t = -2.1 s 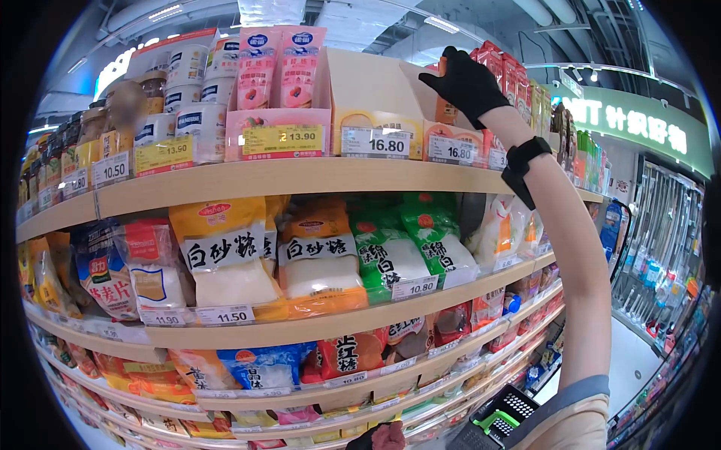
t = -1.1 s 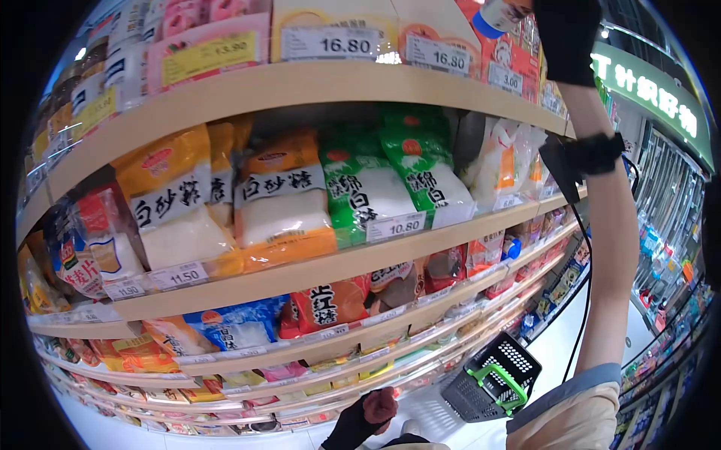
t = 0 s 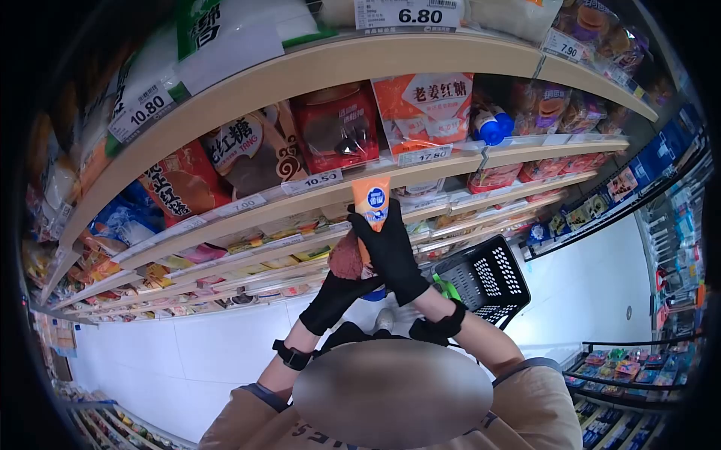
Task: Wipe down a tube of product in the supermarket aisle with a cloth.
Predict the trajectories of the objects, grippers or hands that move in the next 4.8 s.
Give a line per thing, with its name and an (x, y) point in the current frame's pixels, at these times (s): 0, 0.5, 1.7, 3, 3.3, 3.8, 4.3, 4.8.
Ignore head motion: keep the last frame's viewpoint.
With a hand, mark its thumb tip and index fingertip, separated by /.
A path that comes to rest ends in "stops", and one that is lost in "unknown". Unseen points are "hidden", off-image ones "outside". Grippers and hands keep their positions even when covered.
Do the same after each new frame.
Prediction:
orange Nestlé tube with blue cap: (372, 234) (404, 234) (319, 213) (252, 240) (256, 252) (214, 248) (185, 225) (201, 214)
reddish-pink cleaning cloth: (348, 259) (389, 260) (366, 249) (285, 244) (248, 277) (229, 266) (209, 242) (205, 253)
left hand: (376, 280)/(368, 248) (390, 263)/(397, 261) (347, 246)/(331, 216) (269, 294)/(249, 236) (249, 290)/(228, 241) (214, 301)/(225, 278) (203, 262)/(206, 243) (215, 256)/(213, 232)
right hand: (350, 221)/(368, 214) (390, 256)/(379, 249) (374, 260)/(377, 206) (265, 259)/(277, 231) (247, 260)/(262, 238) (209, 239)/(223, 223) (206, 237)/(217, 209) (192, 273)/(208, 220)

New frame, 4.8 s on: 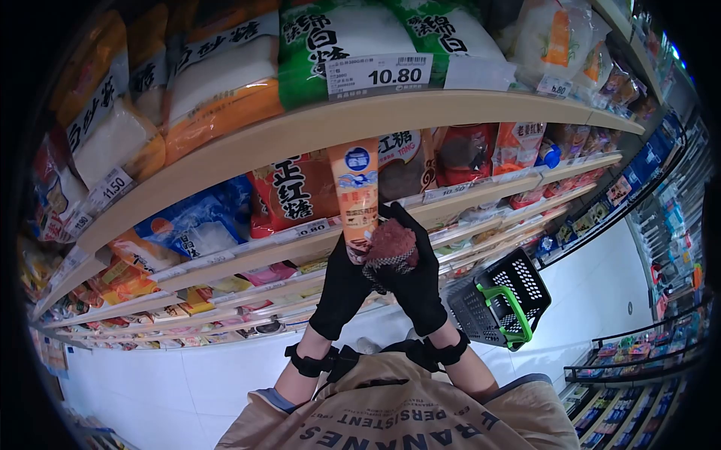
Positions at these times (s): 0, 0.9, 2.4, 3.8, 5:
orange Nestlé tube with blue cap: (358, 210) (393, 248) (388, 240) (507, 207) (536, 209)
reddish-pink cleaning cloth: (391, 247) (424, 251) (413, 255) (530, 229) (527, 211)
left hand: (381, 254)/(373, 230) (366, 267)/(400, 271) (359, 267)/(385, 263) (504, 261)/(493, 235) (532, 250)/(527, 211)
right hand: (365, 273)/(395, 213) (405, 235)/(406, 221) (408, 221)/(407, 209) (514, 211)/(513, 180) (548, 194)/(526, 188)

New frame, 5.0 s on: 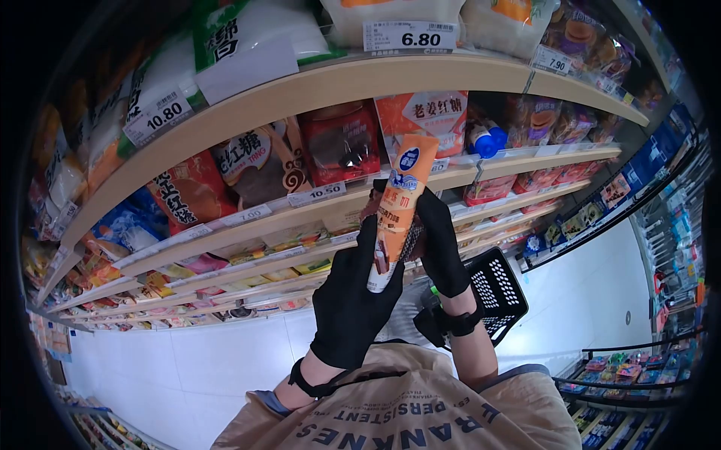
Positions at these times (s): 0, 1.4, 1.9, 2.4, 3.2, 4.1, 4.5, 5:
orange Nestlé tube with blue cap: (397, 216) (274, 237) (279, 240) (276, 243) (252, 245) (228, 249) (241, 249) (248, 249)
reddish-pink cleaning cloth: (383, 219) (284, 253) (262, 230) (260, 229) (283, 234) (206, 232) (218, 211) (221, 225)
left hand: (392, 271)/(369, 221) (263, 262)/(248, 228) (228, 253)/(235, 248) (223, 255)/(235, 253) (238, 273)/(261, 271) (205, 261)/(240, 270) (213, 263)/(252, 274) (212, 257)/(255, 254)
right hand: (416, 196)/(395, 186) (264, 227)/(281, 201) (285, 221)/(286, 203) (282, 226)/(285, 205) (301, 208)/(299, 186) (218, 249)/(191, 226) (215, 210)/(205, 195) (215, 252)/(208, 236)

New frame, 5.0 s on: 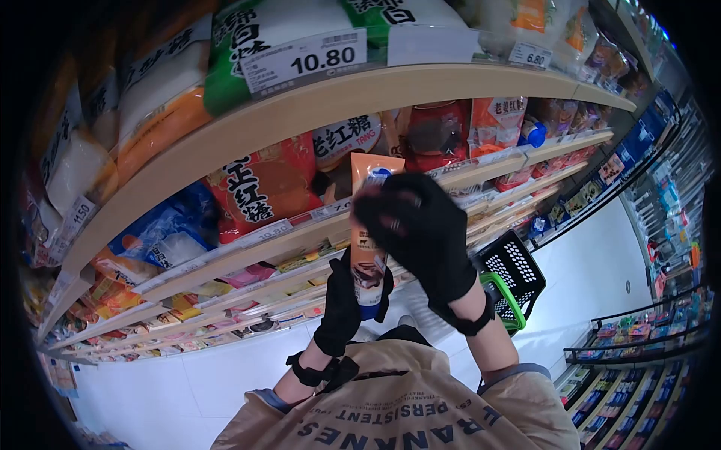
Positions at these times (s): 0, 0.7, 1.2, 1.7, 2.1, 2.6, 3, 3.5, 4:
orange Nestlé tube with blue cap: (367, 241) (363, 230) (377, 240) (362, 233) (364, 231) (371, 227) (395, 216) (444, 190) (487, 198)
reddish-pink cleaning cloth: (383, 207) (366, 241) (403, 181) (380, 206) (440, 228) (362, 242) (402, 232) (454, 209) (519, 201)
left hand: (324, 255)/(369, 246) (324, 260)/(371, 247) (354, 271)/(386, 256) (318, 255)/(350, 238) (327, 259)/(373, 254) (339, 258)/(373, 252) (359, 245)/(390, 237) (405, 216)/(430, 210) (472, 222)/(489, 220)
right hand: (368, 241)/(365, 222) (376, 243)/(371, 219) (392, 188)/(394, 168) (370, 260)/(360, 237) (460, 205)/(460, 189) (374, 286)/(372, 205) (393, 254)/(404, 223) (464, 243)/(456, 215) (507, 222)/(517, 196)

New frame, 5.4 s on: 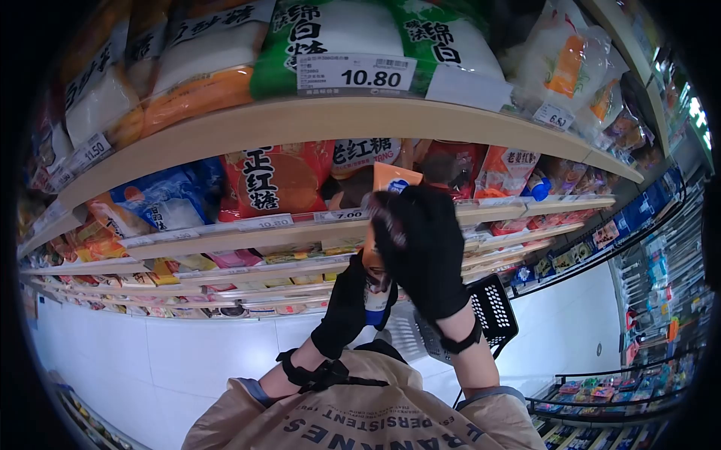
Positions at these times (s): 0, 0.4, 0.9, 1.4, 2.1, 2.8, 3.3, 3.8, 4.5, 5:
orange Nestlé tube with blue cap: (380, 243) (361, 225) (374, 238) (362, 227) (362, 225) (372, 245) (365, 243) (374, 249) (377, 248) (366, 243)
reddish-pink cleaning cloth: (390, 218) (372, 265) (414, 228) (367, 259) (372, 281) (386, 217) (384, 216) (381, 207) (405, 217) (386, 258)
left hand: (358, 265)/(385, 261) (329, 247)/(356, 243) (344, 248)/(374, 252) (336, 254)/(351, 237) (341, 261)/(348, 235) (332, 260)/(365, 250) (331, 260)/(361, 252) (345, 266)/(375, 263) (329, 256)/(369, 253) (319, 248)/(365, 249)
right hand: (394, 209)/(397, 182) (367, 289)/(358, 237) (389, 247)/(386, 211) (357, 278)/(349, 257) (359, 302)/(347, 274) (370, 241)/(367, 213) (364, 245)/(367, 223) (385, 203)/(388, 185) (385, 246)/(384, 224) (374, 279)/(372, 256)

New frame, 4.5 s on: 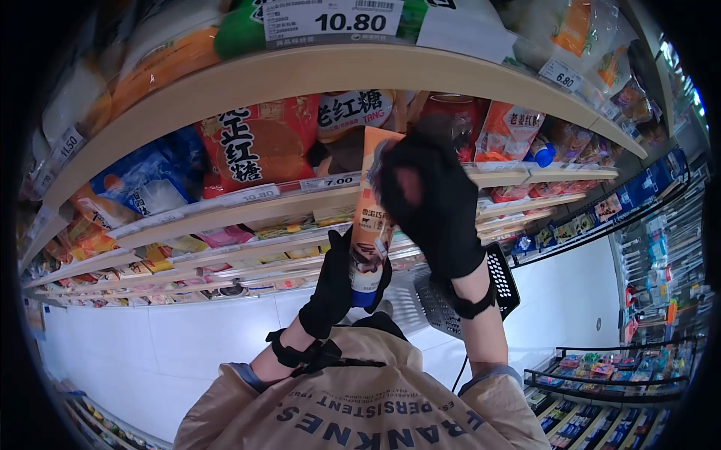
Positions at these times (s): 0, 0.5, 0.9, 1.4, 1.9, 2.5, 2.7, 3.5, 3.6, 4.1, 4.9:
orange Nestlé tube with blue cap: (373, 218) (361, 213) (354, 203) (368, 214) (397, 207) (370, 216) (349, 208) (374, 216) (375, 220) (375, 220) (362, 206)
reddish-pink cleaning cloth: (403, 183) (383, 230) (397, 261) (412, 226) (413, 250) (392, 196) (389, 213) (442, 180) (404, 176) (408, 170) (359, 248)
left hand: (320, 229)/(365, 224) (309, 221)/(360, 220) (299, 215)/(351, 218) (326, 216)/(360, 234) (377, 239)/(376, 219) (348, 217)/(387, 229) (318, 214)/(357, 219) (345, 225)/(379, 236) (345, 228)/(380, 236) (342, 228)/(378, 233) (339, 241)/(342, 216)
right hand: (381, 216)/(379, 191) (370, 254)/(367, 229) (348, 301)/(337, 282) (400, 227)/(412, 196) (401, 219)/(396, 196) (379, 218)/(427, 152) (358, 268)/(350, 214) (420, 184)/(448, 147) (402, 192)/(422, 141) (391, 196)/(411, 154) (367, 266)/(354, 219)

